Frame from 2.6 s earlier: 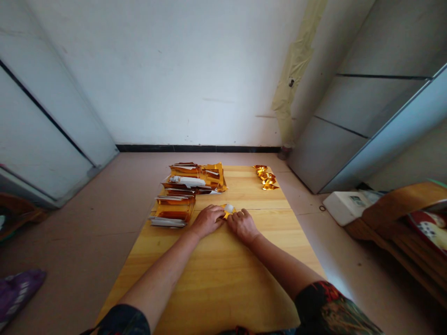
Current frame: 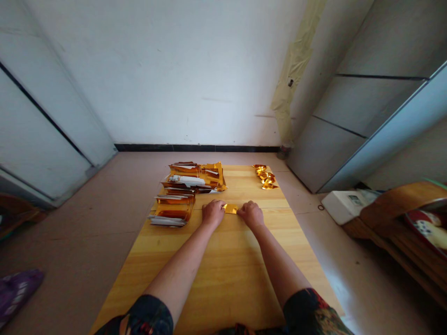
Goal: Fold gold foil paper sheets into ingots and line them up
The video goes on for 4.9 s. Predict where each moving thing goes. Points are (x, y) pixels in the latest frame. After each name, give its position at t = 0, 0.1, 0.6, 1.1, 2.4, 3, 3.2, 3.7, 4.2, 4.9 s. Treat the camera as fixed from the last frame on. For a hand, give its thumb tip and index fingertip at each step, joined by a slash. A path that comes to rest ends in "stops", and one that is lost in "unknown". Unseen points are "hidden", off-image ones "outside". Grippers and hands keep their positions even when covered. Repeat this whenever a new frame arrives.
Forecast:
left hand: (222, 208)/(226, 205) (222, 208)/(226, 205) (222, 208)/(225, 205) (222, 211)/(227, 212) (219, 214)/(226, 212) (219, 214)/(226, 212) (218, 214)/(226, 212) (216, 214)/(225, 212) (211, 217)/(221, 214) (211, 218)/(220, 214)
right hand: (239, 210)/(243, 212) (239, 210)/(243, 212) (240, 210)/(243, 211) (241, 211)/(243, 211) (228, 211)/(234, 210) (242, 213)/(237, 210) (245, 212)/(240, 211) (231, 211)/(228, 211) (223, 211)/(227, 209) (223, 212)/(229, 208)

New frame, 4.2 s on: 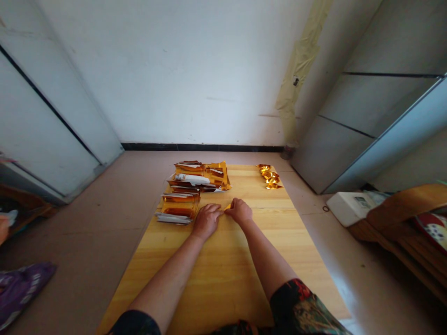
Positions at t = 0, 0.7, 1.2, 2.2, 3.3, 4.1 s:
left hand: (215, 215)/(225, 213) (215, 216)/(224, 213) (214, 216)/(224, 214) (215, 216)/(224, 213) (223, 207)/(220, 199) (229, 210)/(225, 212)
right hand: (227, 210)/(231, 208) (227, 211)/(232, 207) (242, 212)/(239, 208) (237, 209)/(236, 207) (236, 210)/(235, 213) (229, 216)/(225, 211)

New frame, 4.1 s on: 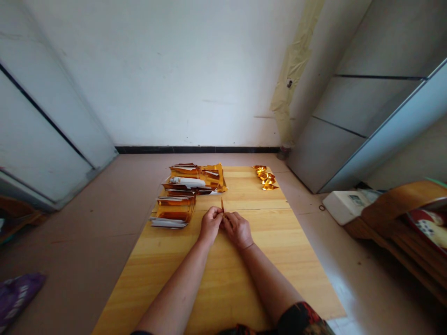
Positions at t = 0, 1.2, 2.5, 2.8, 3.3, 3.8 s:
left hand: (225, 212)/(221, 214) (226, 216)/(222, 216) (224, 217)/(223, 221) (224, 216)/(222, 221) (223, 218)/(223, 223) (222, 219)/(223, 225)
right hand: (225, 218)/(222, 213) (226, 220)/(225, 221) (233, 214)/(233, 220) (234, 213)/(234, 218) (235, 212)/(236, 217) (231, 215)/(229, 218)

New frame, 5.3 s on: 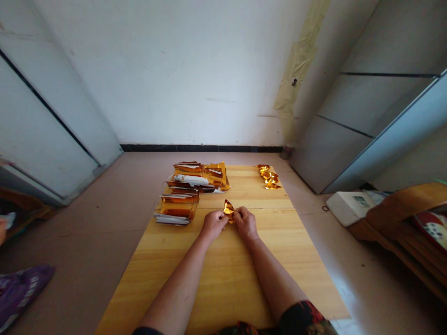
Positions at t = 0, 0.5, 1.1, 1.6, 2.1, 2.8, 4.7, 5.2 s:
gold foil paper ingot: (229, 210) (250, 202) (275, 189) stops
gold foil sheet with white back: hidden hidden hidden hidden hidden hidden (174, 216) (182, 210)
left hand: (227, 218)/(225, 223) (228, 218)/(226, 221) (226, 220)/(225, 222) (226, 221)/(225, 222) (226, 221)/(225, 223) (226, 221)/(226, 222) (215, 197)/(210, 194) (222, 221)/(221, 221)
right hand: (236, 212)/(234, 216) (258, 203)/(256, 206) (280, 191)/(280, 193) (279, 188)/(279, 190) (279, 185)/(278, 187) (272, 200)/(269, 199) (190, 218)/(189, 217) (198, 207)/(197, 208)

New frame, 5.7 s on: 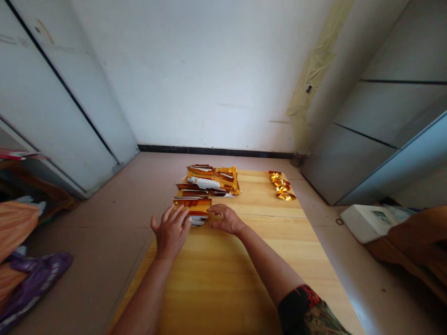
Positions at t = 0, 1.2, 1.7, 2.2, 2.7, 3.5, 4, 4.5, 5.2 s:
gold foil sheet with white back: (196, 218) (212, 199) (235, 221) (246, 221) (242, 231) (244, 230) (243, 227) (244, 225) (241, 236)
left hand: (189, 217)/(190, 209) (204, 208)/(208, 209) (234, 224)/(233, 224) (239, 224)/(236, 218) (234, 242)/(232, 252) (242, 251)/(249, 241) (239, 247)/(247, 238) (237, 225)/(241, 222) (233, 233)/(232, 221)
right hand: (211, 227)/(206, 213) (267, 223)/(264, 222) (266, 222)/(264, 222) (256, 215)/(259, 207) (245, 220)/(251, 198) (250, 255)/(246, 238) (250, 240)/(248, 239) (252, 224)/(248, 223) (249, 233)/(251, 236)

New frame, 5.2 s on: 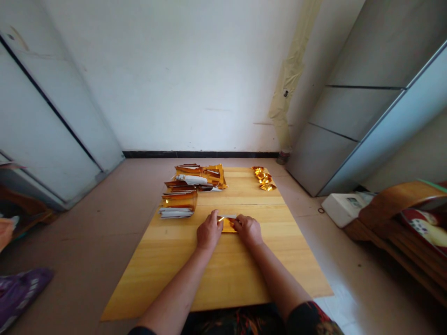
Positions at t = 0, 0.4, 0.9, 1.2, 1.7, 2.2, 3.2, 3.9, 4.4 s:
gold foil sheet with white back: (228, 224) (227, 222) (227, 222) (226, 223) (227, 223) (229, 222) (229, 220) (229, 222) (234, 217)
left hand: (220, 222)/(219, 212) (217, 218)/(217, 210) (217, 222)/(217, 213) (218, 219)/(217, 216) (218, 217)/(217, 216) (219, 221)/(222, 220) (221, 223)/(223, 220) (221, 224)/(223, 219) (229, 218)/(229, 215)
right hand: (235, 221)/(237, 224) (235, 215)/(236, 216) (236, 214)/(238, 216) (237, 215)/(238, 217) (238, 215)/(239, 218) (238, 214)/(239, 218) (230, 234)/(225, 231) (240, 235)/(235, 233) (238, 222)/(233, 223)

